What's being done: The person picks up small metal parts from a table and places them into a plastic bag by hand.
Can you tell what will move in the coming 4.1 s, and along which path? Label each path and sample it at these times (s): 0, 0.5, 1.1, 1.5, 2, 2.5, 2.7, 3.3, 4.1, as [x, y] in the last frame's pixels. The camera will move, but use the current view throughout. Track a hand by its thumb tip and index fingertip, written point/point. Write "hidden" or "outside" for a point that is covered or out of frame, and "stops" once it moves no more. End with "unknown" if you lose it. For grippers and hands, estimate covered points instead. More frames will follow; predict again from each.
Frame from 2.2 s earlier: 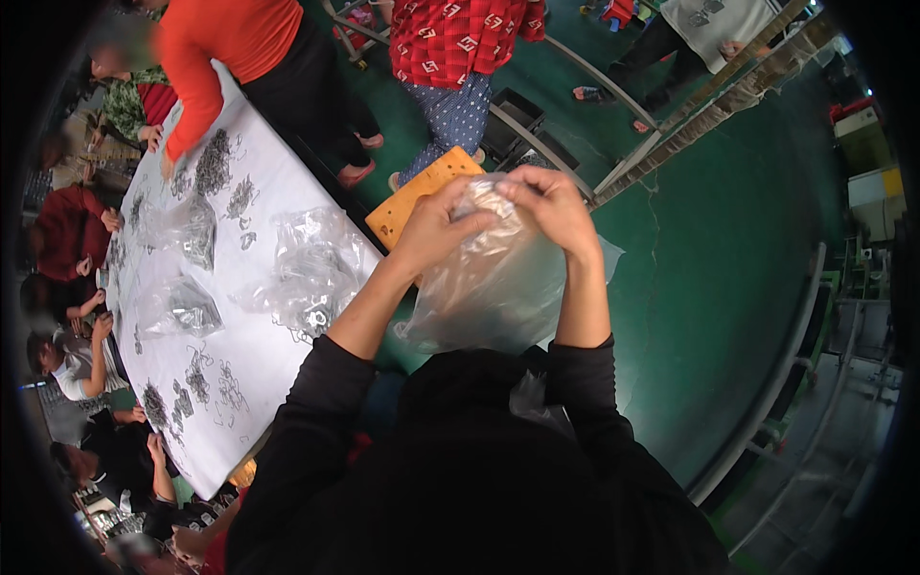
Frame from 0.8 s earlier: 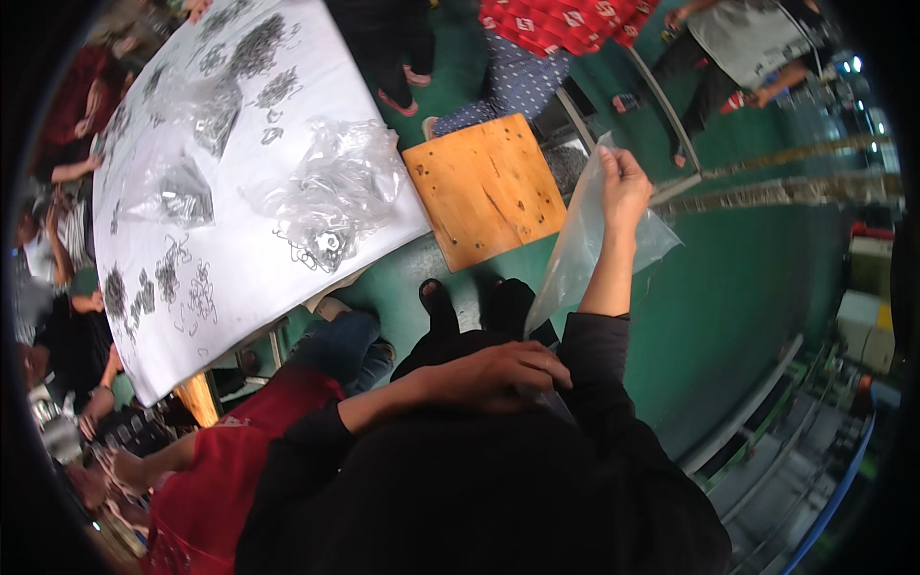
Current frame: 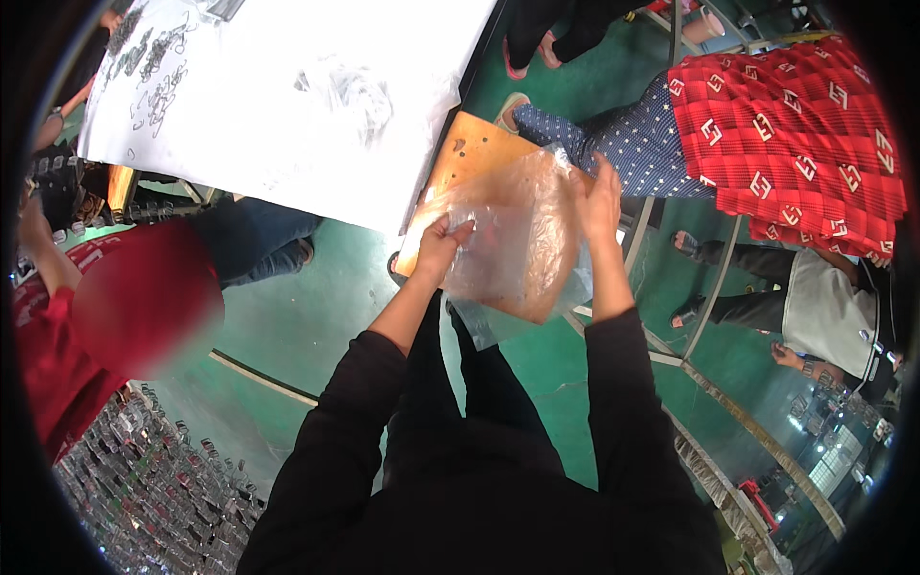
stack of clear plastic bags: [489, 253] [484, 235] [518, 238] [509, 237] [528, 243] [523, 243] [526, 235] [504, 237] [508, 272]
left hand: [471, 226]/[472, 222] [469, 218]/[469, 219] [447, 215]/[450, 216] [443, 203]/[446, 211] [456, 244]/[456, 220] [512, 132]/[513, 125] [518, 131]/[523, 123] [459, 304]/[429, 293] [437, 286]/[431, 293]
right hand: [570, 176]/[587, 162] [457, 265]/[488, 224] [608, 232]/[610, 226] [497, 256]/[498, 221] [608, 207]/[598, 208] [591, 283]/[580, 284] [573, 283]/[567, 287] [588, 245]/[594, 255] [579, 267]/[591, 271]

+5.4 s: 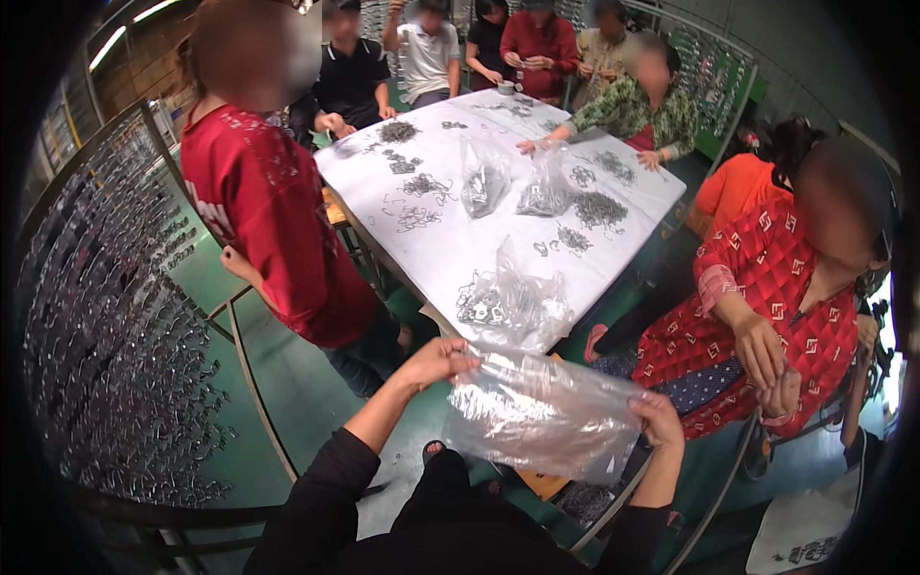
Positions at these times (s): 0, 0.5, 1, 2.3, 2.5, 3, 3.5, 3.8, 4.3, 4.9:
stack of clear plastic bags: [543, 411] [551, 357] [601, 389] [635, 409] [656, 395] [672, 348] [656, 402] [638, 419] [605, 412] [499, 378]
left hand: [478, 364]/[481, 358] [396, 292]/[415, 287] [422, 301]/[459, 292] [635, 390]/[637, 372] [627, 398]/[631, 380] [633, 348]/[635, 340] [627, 332]/[640, 331] [596, 326]/[623, 336] [572, 402]/[583, 395] [472, 370]/[488, 365]
right hand: [632, 403]/[626, 397] [707, 342]/[699, 333] [744, 393]/[727, 373] [643, 436]/[647, 413] [669, 416]/[669, 402] [691, 392]/[689, 379] [720, 395]/[716, 379] [715, 404]/[706, 386] [675, 419]/[661, 398] [557, 403]/[555, 357]

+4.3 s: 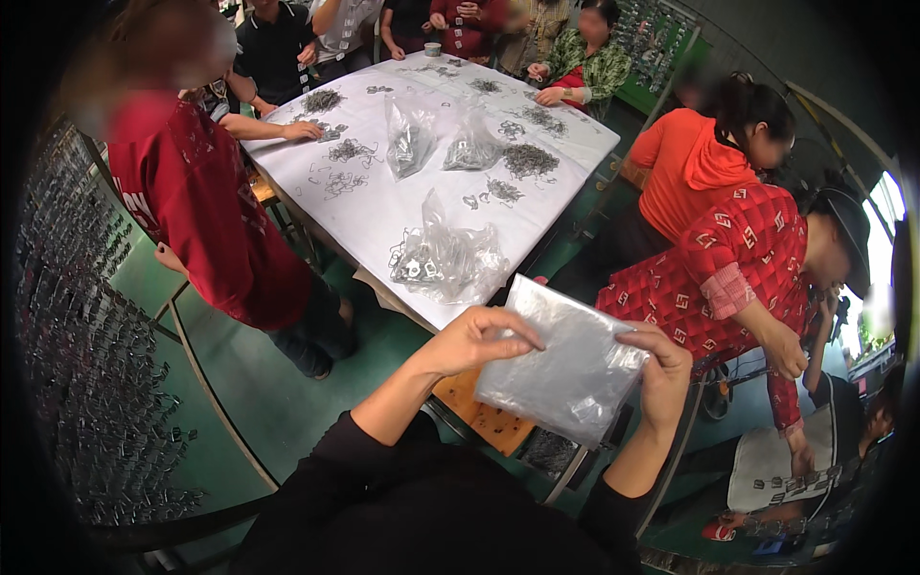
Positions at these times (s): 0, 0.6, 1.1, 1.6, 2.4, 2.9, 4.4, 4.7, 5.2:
stack of clear plastic bags: [563, 359] [459, 346] [443, 331] [450, 361] [404, 375] [390, 397] [446, 181] [464, 185] [497, 442]
clear plastic bag: [471, 259] [471, 259] [471, 259] [471, 259] [471, 259] [480, 239] [535, 248] [550, 236] [576, 224]
left hand: [526, 351]/[537, 343] [415, 329]/[431, 322] [400, 306]/[405, 271] [407, 330]/[421, 326] [370, 341]/[380, 342] [371, 356]/[377, 361] [435, 156]/[431, 159] [449, 165]/[447, 163] [468, 391]/[493, 402]
right hand: [639, 361]/[621, 340] [511, 354]/[502, 307] [449, 341]/[458, 323] [447, 363]/[458, 349] [476, 325]/[488, 317] [515, 228]/[517, 224] [565, 268]/[554, 262] [574, 255]/[563, 244] [621, 238]/[609, 229]

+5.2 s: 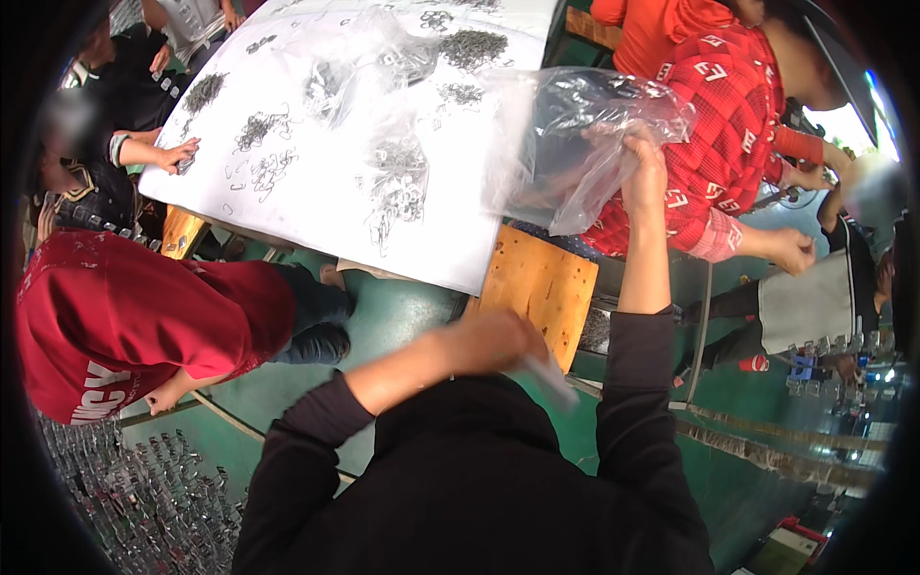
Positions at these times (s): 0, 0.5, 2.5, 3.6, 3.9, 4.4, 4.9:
stack of clear plastic bags: [546, 377] [536, 480] stops
clear plastic bag: [586, 144] [585, 262] [545, 331] [554, 341] [576, 358] [593, 318] [586, 318]
left hand: [510, 356]/[540, 358] [477, 358]/[507, 331] [506, 270]/[529, 296] [492, 273]/[501, 264] [565, 303]/[568, 273] [574, 274]/[577, 273] [511, 293]/[473, 246]
right hand: [630, 140]/[614, 130] [636, 280]/[636, 249] [556, 288]/[547, 281] [602, 295]/[606, 296] [607, 292]/[611, 293] [616, 300]/[609, 310] [656, 294]/[642, 284]

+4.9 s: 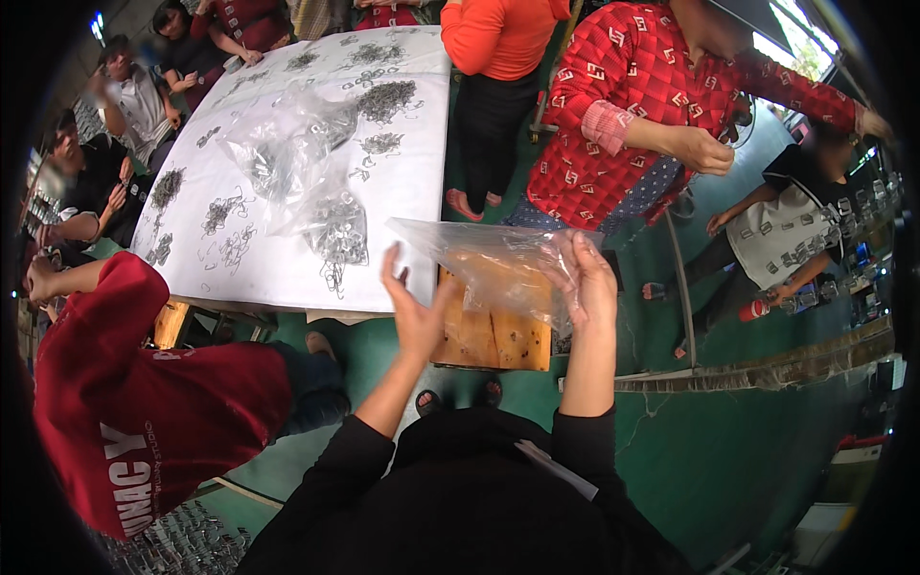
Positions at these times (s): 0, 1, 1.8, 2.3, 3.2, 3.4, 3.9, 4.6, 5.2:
clear plastic bag: [503, 266] [545, 315] [590, 322] [613, 316] [570, 323] [561, 321] [538, 267] [536, 325] [553, 288]
left hand: [448, 282]/[399, 249] [553, 257]/[554, 255] [511, 273]/[515, 259] [491, 255]/[507, 259] [570, 269]/[576, 264] [553, 238]/[555, 242] [480, 169]/[470, 194] [568, 253]/[565, 235] [466, 223]/[472, 242]
right hand: [581, 234]/[567, 233] [576, 267]/[577, 248] [673, 272]/[666, 270] [706, 284]/[697, 282] [589, 315]/[600, 277] [592, 322]/[602, 283] [612, 288]/[607, 293] [560, 265]/[556, 257] [652, 252]/[640, 256]

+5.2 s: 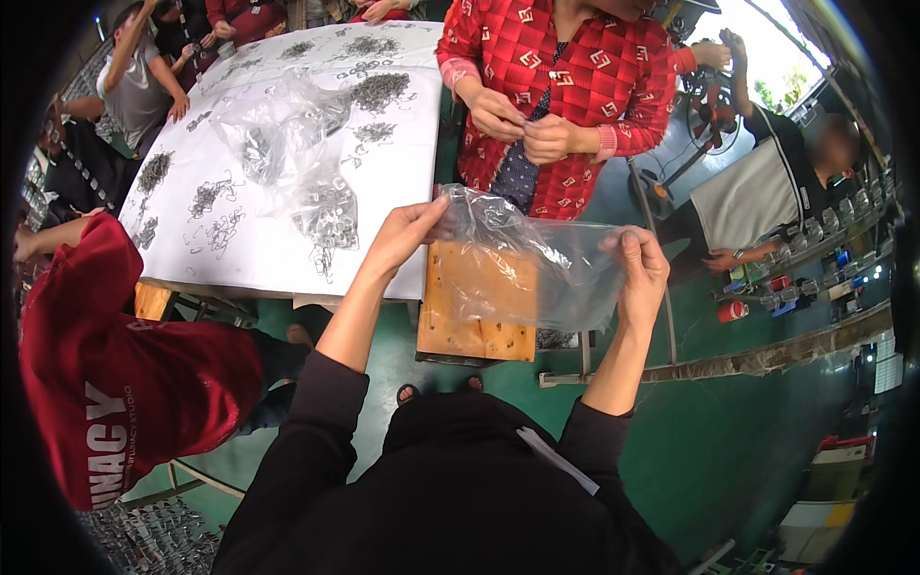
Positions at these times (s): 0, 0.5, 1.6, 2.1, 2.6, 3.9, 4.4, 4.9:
stack of clear plastic bags: [558, 460] [558, 460] [558, 460] [558, 460] [558, 460] [558, 460] [615, 405] [499, 311]
clear plastic bag: [529, 266] [535, 240] [547, 262] [517, 209] [538, 233] [479, 315] [480, 311] [471, 285]
left hand: [446, 201]/[452, 223] [450, 162]/[463, 169] [485, 231]/[488, 230] [441, 169]/[451, 176] [438, 238]/[441, 233] [453, 352]/[447, 333] [574, 382]/[579, 378] [467, 315]/[470, 317]
right hand: [628, 232]/[616, 236] [659, 246]/[647, 249] [677, 260]/[676, 253] [642, 237]/[634, 241] [634, 244]/[623, 249] [534, 310]/[534, 313] [530, 295]/[529, 297] [551, 289]/[538, 297]

